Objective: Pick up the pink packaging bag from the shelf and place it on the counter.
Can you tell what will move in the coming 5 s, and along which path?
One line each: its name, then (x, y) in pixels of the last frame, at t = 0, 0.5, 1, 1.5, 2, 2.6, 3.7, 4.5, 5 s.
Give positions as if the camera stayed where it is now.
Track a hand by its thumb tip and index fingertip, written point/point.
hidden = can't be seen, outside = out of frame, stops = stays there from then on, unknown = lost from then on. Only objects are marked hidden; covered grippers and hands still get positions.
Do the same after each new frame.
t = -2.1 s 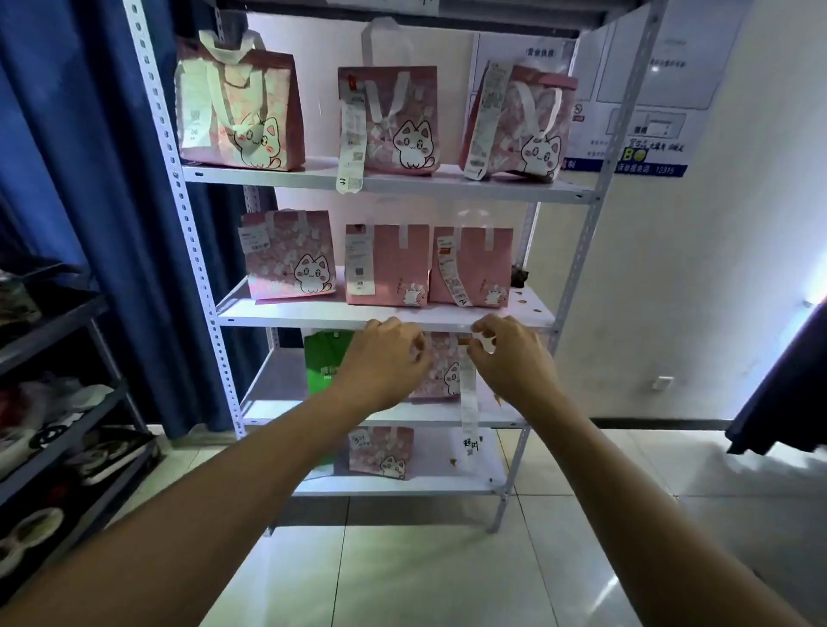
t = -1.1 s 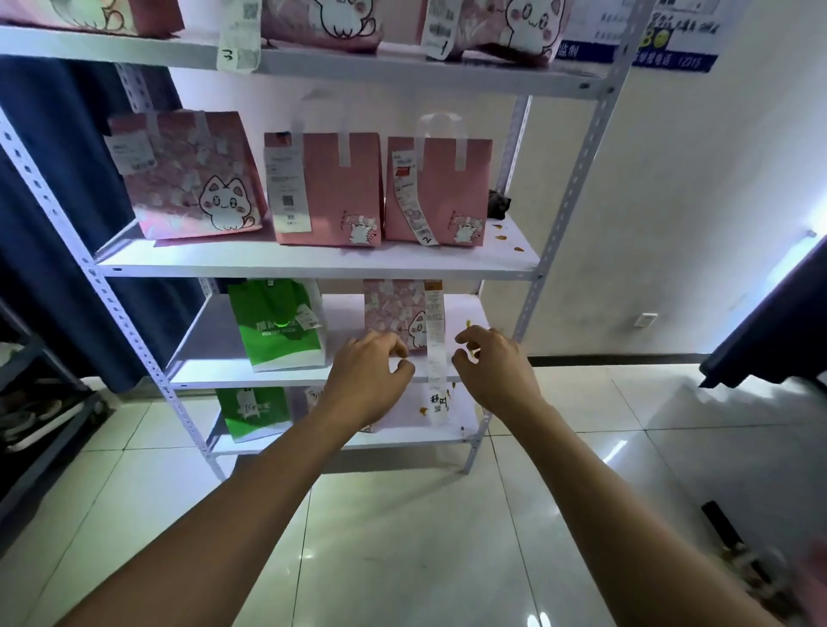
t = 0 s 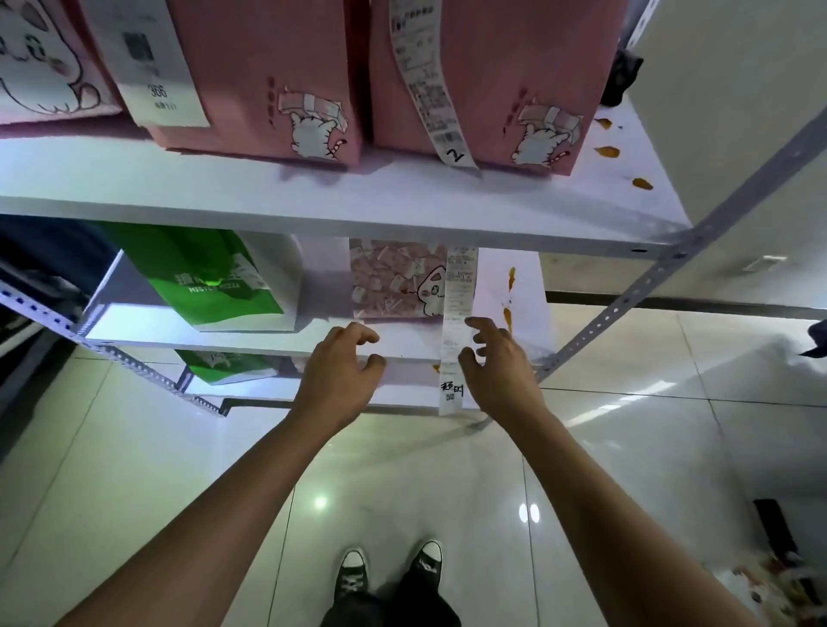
pink patterned cat bag with long receipt: (411, 269) (411, 269) (411, 269) (406, 273) (405, 311) (425, 366) outside hidden hidden
left hand: (376, 354)/(378, 338) (371, 330)/(357, 307) (373, 300)/(347, 276) (364, 316)/(352, 295) (355, 363)/(339, 331) (353, 404)/(346, 362) outside outside outside
right hand: (464, 346)/(468, 317) (462, 327)/(479, 300) (456, 294)/(479, 273) (456, 312)/(469, 289) (462, 353)/(475, 332) (497, 442)/(526, 413) outside unknown

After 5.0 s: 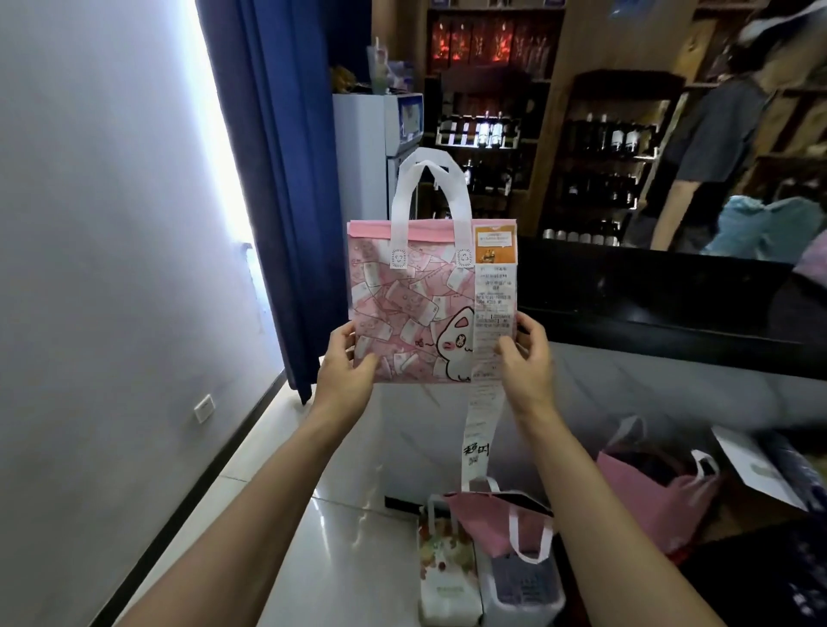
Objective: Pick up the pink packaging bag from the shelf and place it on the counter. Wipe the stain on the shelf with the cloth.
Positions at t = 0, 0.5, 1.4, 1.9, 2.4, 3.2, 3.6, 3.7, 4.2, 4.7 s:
pink patterned cat bag with long receipt: (432, 303) (443, 223) (440, 202) (436, 200) (438, 198) (433, 196) (433, 196) (433, 196) (433, 196) hidden
left hand: (378, 341)/(365, 318) (404, 261)/(390, 242) (405, 233)/(400, 219) (403, 232)/(395, 217) (404, 229)/(399, 214) (407, 240)/(413, 232) (384, 255)/(389, 251) (373, 262)/(377, 259) (304, 328)/(308, 323) (92, 414)/(98, 407)
right hand: (498, 332)/(506, 310) (492, 250)/(500, 234) (476, 234)/(484, 222) (475, 234)/(483, 224) (476, 232)/(485, 223) (469, 242)/(470, 231) (421, 254)/(417, 244) (408, 261)/(404, 250) (335, 311)/(323, 296) (136, 383)/(114, 371)

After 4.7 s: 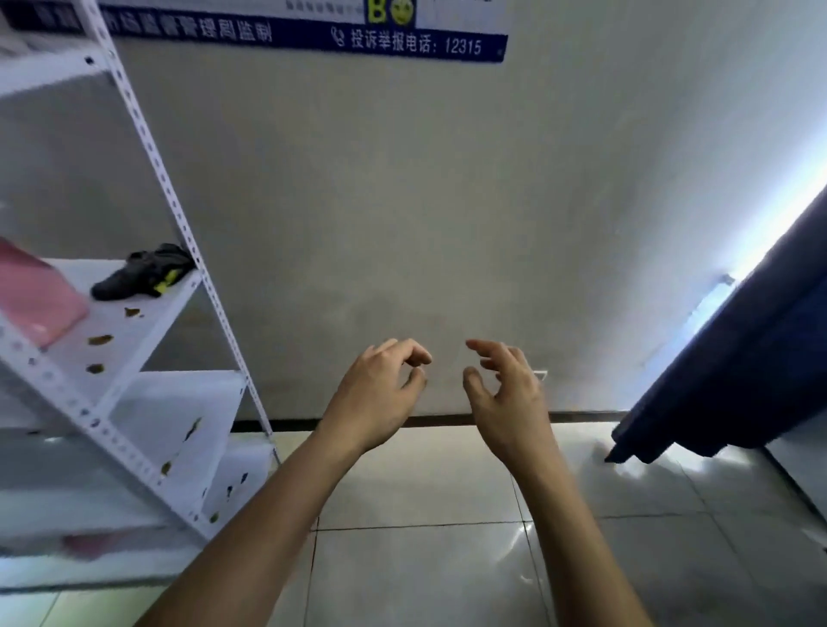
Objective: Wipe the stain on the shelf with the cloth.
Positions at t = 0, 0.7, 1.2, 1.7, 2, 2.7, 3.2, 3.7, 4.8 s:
dark gray and yellow cloth: (145, 273) (145, 273) (145, 273) (145, 273) (132, 278) (144, 274) (143, 135) outside (26, 14)
left hand: (420, 366)/(431, 363) (261, 306)/(267, 300) (221, 298)/(215, 291) (181, 307)/(165, 298) (179, 315)/(153, 307) (180, 295)/(160, 287) (117, 169)/(97, 163) outside outside
right hand: (469, 368)/(468, 342) (295, 290)/(289, 273) (232, 274)/(217, 261) (152, 260)/(131, 254) (128, 276)/(114, 263) (150, 270)/(126, 260) (158, 147)/(123, 122) outside outside

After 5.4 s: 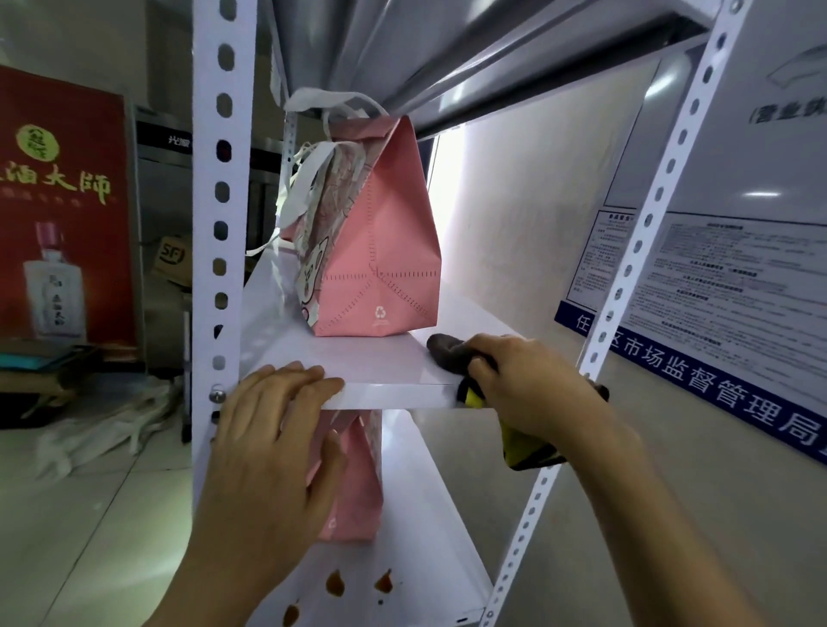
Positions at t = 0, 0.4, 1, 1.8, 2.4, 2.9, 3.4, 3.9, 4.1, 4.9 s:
dark gray and yellow cloth: (507, 398) (498, 382) (459, 402) (411, 404) (444, 414) (477, 417) (505, 399) (496, 415) (498, 433) (405, 609)
left hand: (331, 435)/(332, 389) (319, 435)/(330, 388) (325, 439)/(334, 390) (311, 433)/(328, 393) (315, 439)/(328, 404) (318, 436)/(326, 416) (319, 435)/(323, 418) (323, 452)/(324, 430) (318, 475)/(320, 444) outside
right hand: (472, 356)/(460, 355) (466, 336)/(463, 342) (431, 350)/(406, 352) (381, 343)/(354, 343) (429, 349)/(407, 354) (471, 349)/(464, 350) (481, 347)/(485, 341) (505, 364)/(498, 353) (518, 391)/(502, 373) (395, 585)/(388, 564)

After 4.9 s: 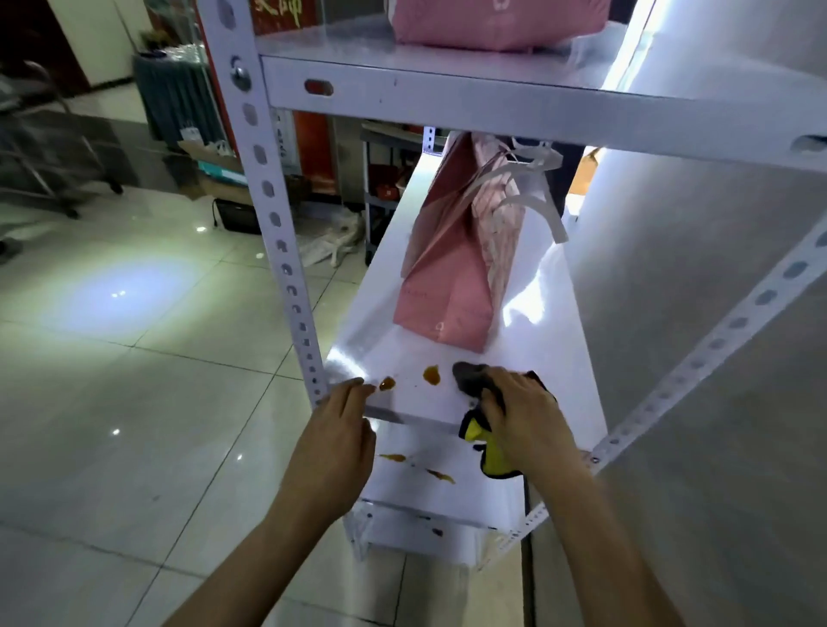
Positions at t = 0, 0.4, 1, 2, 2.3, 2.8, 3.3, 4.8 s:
dark gray and yellow cloth: (491, 416) (475, 413) (414, 411) (433, 406) (445, 401) (527, 422) (435, 397) (505, 414)
left hand: (360, 430)/(375, 396) (348, 451)/(363, 409) (334, 462)/(351, 426) (345, 466)/(356, 459) (349, 478)/(356, 461) (360, 472)/(361, 459) stops
right hand: (485, 392)/(484, 374) (449, 391)/(449, 367) (390, 397)/(381, 382) (412, 388)/(411, 371) (425, 379)/(425, 362) (521, 389)/(522, 380) (415, 373)/(415, 356) (483, 390)/(495, 383)

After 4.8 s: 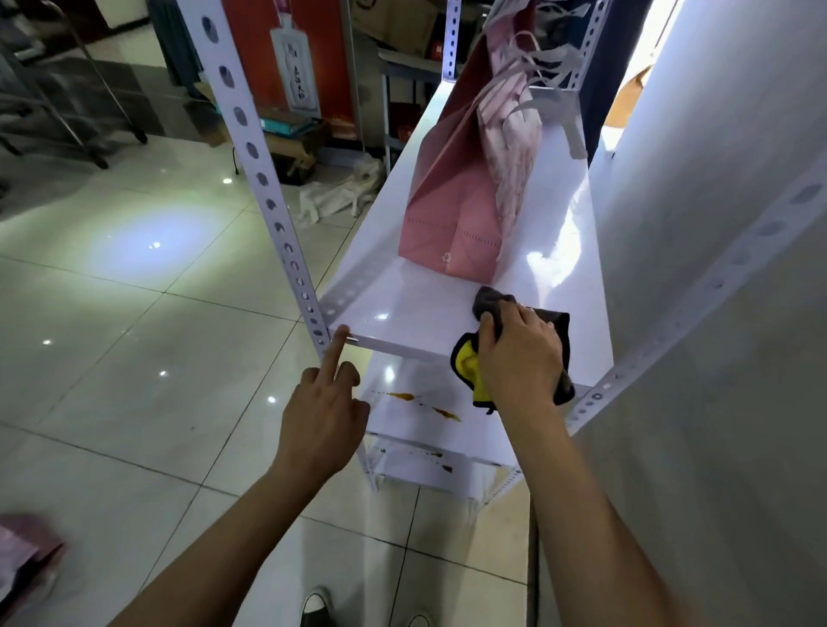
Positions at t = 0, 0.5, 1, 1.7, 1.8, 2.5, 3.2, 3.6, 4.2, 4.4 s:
dark gray and yellow cloth: (508, 349) (506, 371) (461, 470) (456, 420) (458, 420) (392, 377) (388, 392) (422, 404) (465, 400) (455, 420)
left hand: (360, 399)/(354, 387) (359, 406)/(357, 396) (374, 472)/(383, 456) (392, 459)/(393, 425) (390, 456)/(391, 424) (386, 462)/(385, 422) (388, 476)/(383, 428) stops
right hand: (486, 323)/(501, 318) (494, 328)/(503, 345) (473, 433)/(472, 441) (447, 424)/(458, 406) (446, 427)/(462, 403) (378, 376)/(388, 357) (380, 396)/(382, 378) (416, 403)/(423, 386) (451, 401)/(467, 385) (433, 426)/(454, 400)

